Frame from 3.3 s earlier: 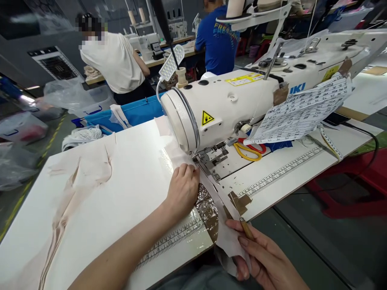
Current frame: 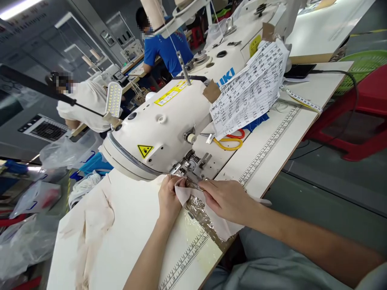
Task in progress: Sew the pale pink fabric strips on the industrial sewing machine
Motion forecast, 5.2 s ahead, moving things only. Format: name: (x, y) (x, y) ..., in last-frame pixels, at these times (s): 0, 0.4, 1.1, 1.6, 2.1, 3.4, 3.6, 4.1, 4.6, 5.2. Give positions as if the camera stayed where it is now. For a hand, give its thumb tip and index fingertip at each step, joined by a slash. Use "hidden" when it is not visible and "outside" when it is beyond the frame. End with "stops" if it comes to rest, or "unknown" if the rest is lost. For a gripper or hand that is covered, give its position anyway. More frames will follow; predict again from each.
wooden-handled awl: hidden hidden hidden hidden (273, 238) (257, 214) (246, 212) (229, 205) (216, 199) (210, 193)
pale pink fabric strip: (203, 201) (202, 202) (203, 200) (204, 203) (219, 208) (225, 210) (221, 207) (214, 204) (210, 203) (207, 205)
left hand: (184, 180)/(186, 180) (184, 180)/(185, 180) (184, 180)/(183, 182) (181, 184)/(187, 181) (183, 194)/(191, 184) (189, 199)/(191, 182) (187, 195)/(190, 180) (183, 191)/(189, 181) (182, 191)/(187, 180) (185, 193)/(188, 182)
right hand: (206, 191)/(200, 187) (205, 191)/(200, 188) (206, 191)/(201, 188) (211, 192)/(202, 184) (273, 246)/(260, 247) (247, 222)/(243, 222) (241, 216)/(234, 213) (225, 210)/(221, 212) (216, 204)/(214, 209) (209, 196)/(205, 196)

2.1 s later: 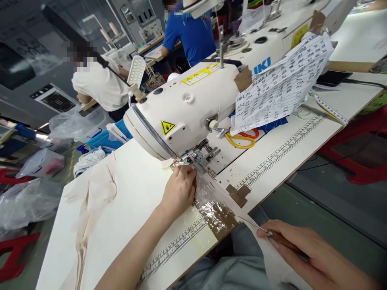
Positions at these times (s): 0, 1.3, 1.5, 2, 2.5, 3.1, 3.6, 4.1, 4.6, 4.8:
wooden-handled awl: (274, 235) (260, 211) (249, 207) (234, 197) (222, 190) (216, 184) (208, 205) (213, 185) (207, 177) (206, 176)
pale pink fabric strip: (223, 200) (228, 203) (225, 199) (219, 195) (215, 193) (210, 195) (202, 201) (203, 194) (199, 187) (198, 186)
left hand: (188, 181)/(196, 173) (192, 186)/(196, 172) (191, 182)/(196, 169) (188, 178)/(195, 169) (187, 178)/(193, 169) (190, 180)/(194, 170) (191, 178)/(192, 168) (186, 168)/(189, 170) stops
right hand: (273, 242)/(259, 241) (249, 216)/(243, 216) (244, 210)/(237, 206) (230, 202)/(224, 203) (221, 195)/(218, 199) (215, 186)/(210, 186) (208, 205)/(196, 200) (215, 191)/(210, 183) (211, 181)/(205, 176) (210, 181)/(205, 175)

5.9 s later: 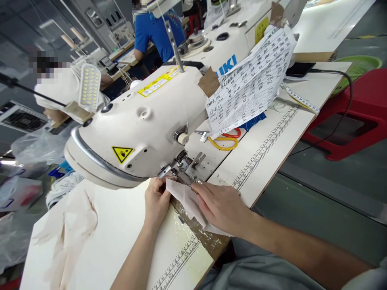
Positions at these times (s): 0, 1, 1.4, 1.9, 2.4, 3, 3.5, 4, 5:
wooden-handled awl: (198, 182) (198, 181) (198, 182) (229, 228) (220, 222) (211, 210) (207, 211) (202, 206) (208, 204)
pale pink fabric strip: (185, 198) (184, 199) (188, 203) (203, 218) (204, 216) (206, 218) (205, 216) (201, 210) (197, 201)
left hand: (171, 183)/(173, 181) (171, 182)/(171, 183) (173, 183)/(177, 182) (178, 197)/(184, 187) (179, 201)/(183, 183) (184, 202)/(183, 183) (189, 208)/(187, 188) (185, 204)/(184, 185) (185, 202)/(186, 187)
right hand: (198, 194)/(192, 189) (198, 195)/(191, 189) (200, 197)/(191, 188) (242, 234)/(227, 233) (232, 225)/(219, 223) (221, 212)/(211, 210) (217, 212)/(209, 211) (211, 208)/(204, 208) (215, 207)/(208, 206)

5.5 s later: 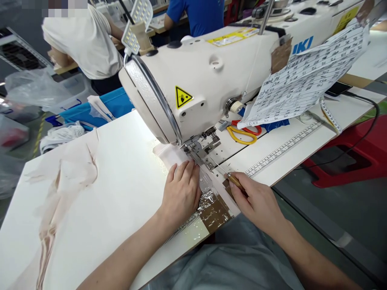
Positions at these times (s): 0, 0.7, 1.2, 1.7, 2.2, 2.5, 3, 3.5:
wooden-handled awl: (233, 180) (233, 179) (218, 179) hidden hidden hidden hidden hidden
pale pink fabric strip: (180, 158) (174, 155) (169, 149) (165, 143) (164, 139) stops
pale pink fabric strip: (52, 209) (52, 209) (52, 209) (52, 209) (52, 209) (40, 233) (19, 277) (33, 260)
left hand: (196, 182)/(198, 166) (200, 182)/(199, 167) (196, 177)/(194, 162) (189, 174)/(192, 160) (187, 171)/(190, 158) (179, 186)/(183, 173) outside outside
right hand: (234, 183)/(228, 181) (232, 183)/(226, 177) (223, 186)/(212, 180) (200, 184)/(195, 180) (202, 181)/(195, 173) (196, 194)/(190, 184) unknown

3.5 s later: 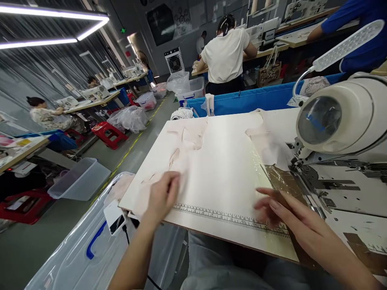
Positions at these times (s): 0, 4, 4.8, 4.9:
pale pink fabric strip: (175, 168) (329, 237) (339, 228) (338, 229)
left hand: (166, 177)/(168, 176) (320, 208)/(312, 189) (304, 196)/(309, 186) (296, 193)/(306, 184)

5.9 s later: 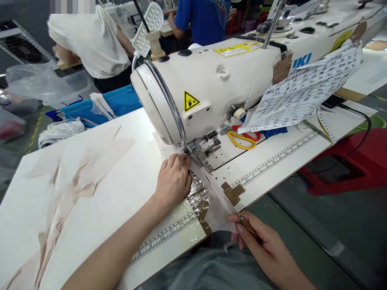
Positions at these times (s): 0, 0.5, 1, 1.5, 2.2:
wooden-handled awl: (244, 223) (246, 227) (247, 227) (265, 251) (208, 172)
pale pink fabric strip: (214, 197) (212, 200) (212, 197) (215, 201) (201, 183)
left hand: (186, 171)/(189, 158) (194, 179)/(194, 164) (195, 180)/(196, 165) (187, 168)/(191, 163) (186, 158)/(187, 160)
right hand: (240, 224)/(228, 220) (240, 229)/(230, 230) (241, 231)/(230, 227) (254, 250)/(236, 239) (214, 177)/(206, 170)

